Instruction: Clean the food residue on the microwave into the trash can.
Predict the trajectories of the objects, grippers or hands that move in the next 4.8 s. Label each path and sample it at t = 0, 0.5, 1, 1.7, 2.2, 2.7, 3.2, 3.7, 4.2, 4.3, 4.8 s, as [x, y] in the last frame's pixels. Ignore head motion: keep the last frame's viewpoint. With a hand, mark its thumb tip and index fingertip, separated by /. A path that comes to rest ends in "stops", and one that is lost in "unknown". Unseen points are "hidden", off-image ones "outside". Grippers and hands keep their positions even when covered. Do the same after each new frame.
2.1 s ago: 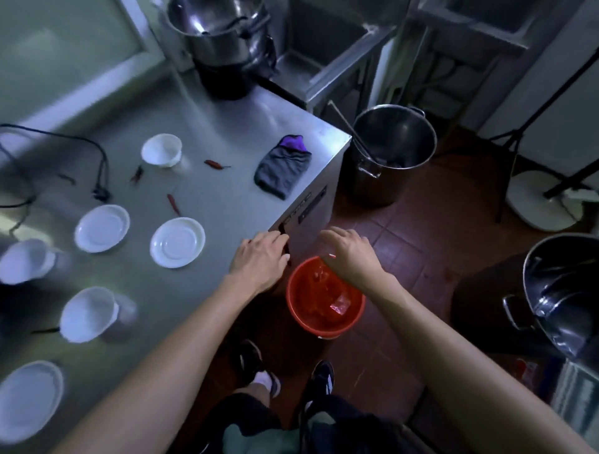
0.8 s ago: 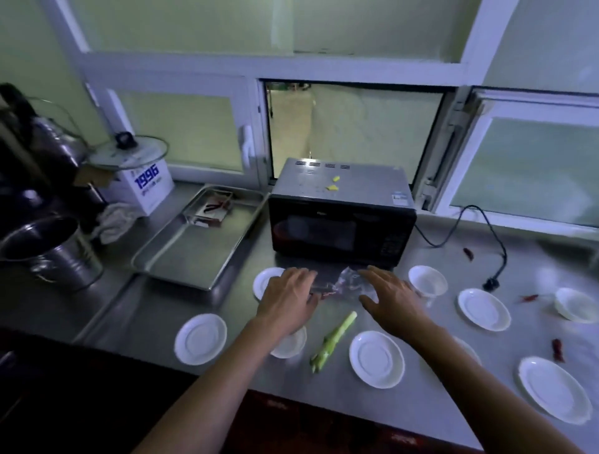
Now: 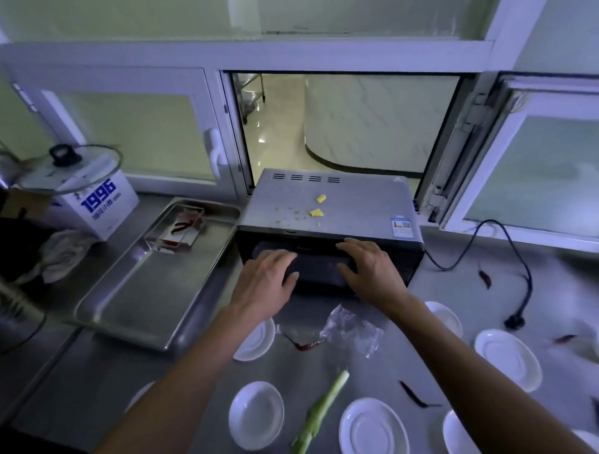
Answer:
flat yellow food scrap: [316, 212] [316, 212] [313, 211] [325, 212] [329, 211] [332, 209] [349, 235] [378, 307] outside outside outside
left hand: [294, 275]/[291, 256] [292, 214]/[295, 206] [300, 193]/[306, 189] [316, 194]/[319, 188] [322, 194]/[321, 197] [316, 198]/[320, 198] [319, 235]/[320, 232] [348, 309]/[351, 307] [431, 443]/[437, 446] outside outside
right hand: [342, 268]/[340, 246] [326, 224]/[325, 210] [315, 211]/[314, 207] [326, 209]/[326, 213] [329, 210]/[329, 215] [338, 210]/[338, 212] [355, 237]/[355, 238] [386, 319]/[384, 320] outside outside outside

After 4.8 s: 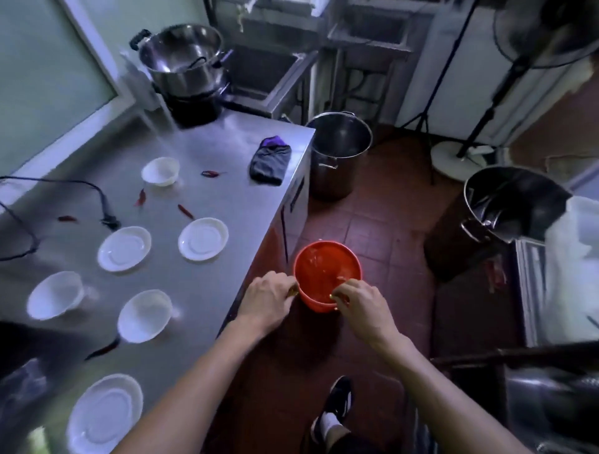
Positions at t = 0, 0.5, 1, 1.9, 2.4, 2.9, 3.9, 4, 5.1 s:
small yellow food scrap: hidden hidden hidden [326, 254] [327, 256] [322, 266] hidden hidden hidden
flat yellow food scrap: [331, 297] [367, 265] [352, 263] [337, 261] [331, 263] hidden hidden hidden hidden
left hand: [295, 291]/[296, 288] [338, 260]/[339, 260] [326, 231]/[328, 231] [325, 254]/[326, 253] [326, 255]/[327, 255] [323, 265]/[324, 265] [322, 264]/[322, 263] [319, 258]/[319, 257] [299, 211]/[292, 198]
right hand: [336, 299]/[335, 297] [370, 264]/[368, 263] [349, 232]/[348, 237] [340, 260]/[338, 261] [335, 262]/[332, 264] [338, 267]/[334, 267] [346, 262]/[343, 262] [346, 256]/[344, 256] [335, 202]/[325, 186]

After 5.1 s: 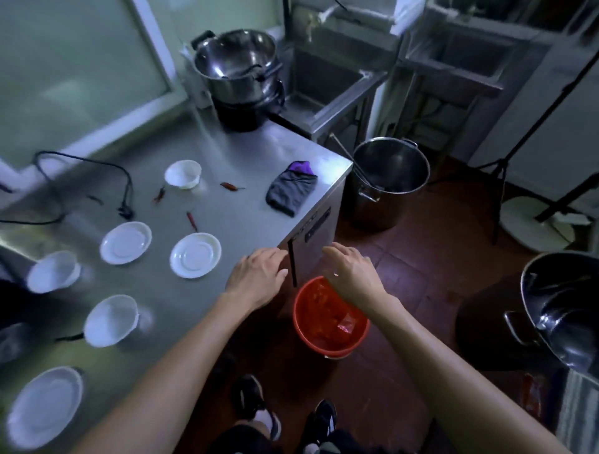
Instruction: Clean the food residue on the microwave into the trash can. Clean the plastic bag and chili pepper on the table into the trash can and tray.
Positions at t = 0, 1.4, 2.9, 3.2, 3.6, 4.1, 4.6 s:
clear plastic bag: [11, 341] [11, 341] [11, 341] [2, 362] [5, 366] outside [64, 325]
left hand: [282, 267]/[281, 249] outside outside outside outside outside outside
right hand: [325, 270]/[321, 246] outside outside outside outside outside [21, 375]/[42, 331]

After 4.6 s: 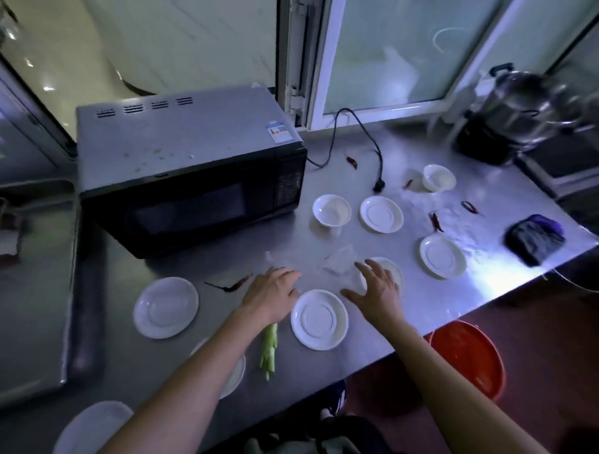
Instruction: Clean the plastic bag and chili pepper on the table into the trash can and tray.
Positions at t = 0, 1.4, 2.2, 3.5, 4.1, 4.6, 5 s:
clear plastic bag: [341, 261] outside [543, 378] [495, 365] [480, 361] [484, 367] [485, 365]
left hand: [300, 286]/[303, 272] [585, 401]/[581, 386] [523, 348]/[520, 343] [467, 342]/[468, 335] [451, 345]/[452, 342] stops
right hand: [346, 292]/[362, 265] outside [542, 377]/[551, 390] [499, 365]/[501, 374] [481, 363]/[485, 373] [485, 370]/[492, 377] [487, 366]/[494, 375]

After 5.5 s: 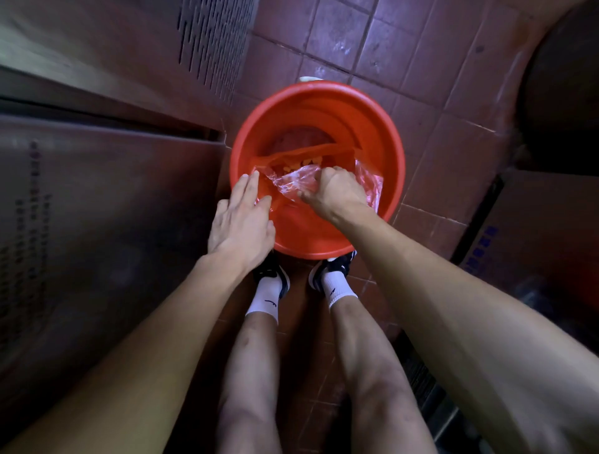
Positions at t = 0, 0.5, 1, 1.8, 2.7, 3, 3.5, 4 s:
left hand: [268, 216]/[265, 196] [278, 219]/[280, 188] [280, 242]/[274, 200] unknown
right hand: [300, 189]/[321, 183] [301, 200]/[308, 176] [343, 234]/[352, 190] unknown

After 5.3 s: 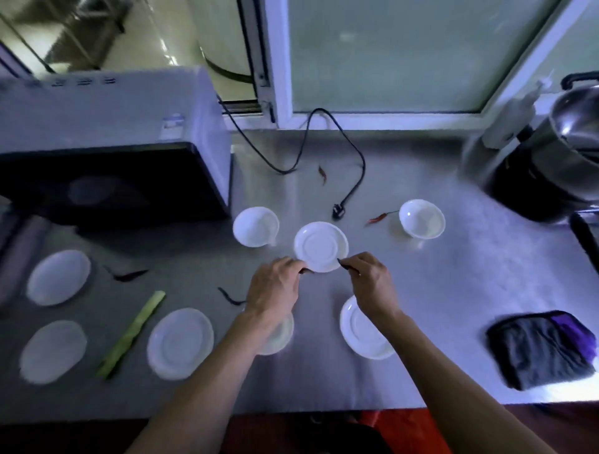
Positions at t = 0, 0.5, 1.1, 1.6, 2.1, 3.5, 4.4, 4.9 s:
red chili pepper: [304, 271] [56, 402] outside outside outside outside stops
red chili pepper: [345, 265] [125, 353] outside outside outside outside outside outside
left hand: [289, 278]/[298, 274] [33, 423]/[54, 401] outside outside outside outside outside outside
right hand: [349, 272]/[338, 263] [134, 364]/[115, 360] outside outside outside outside outside outside

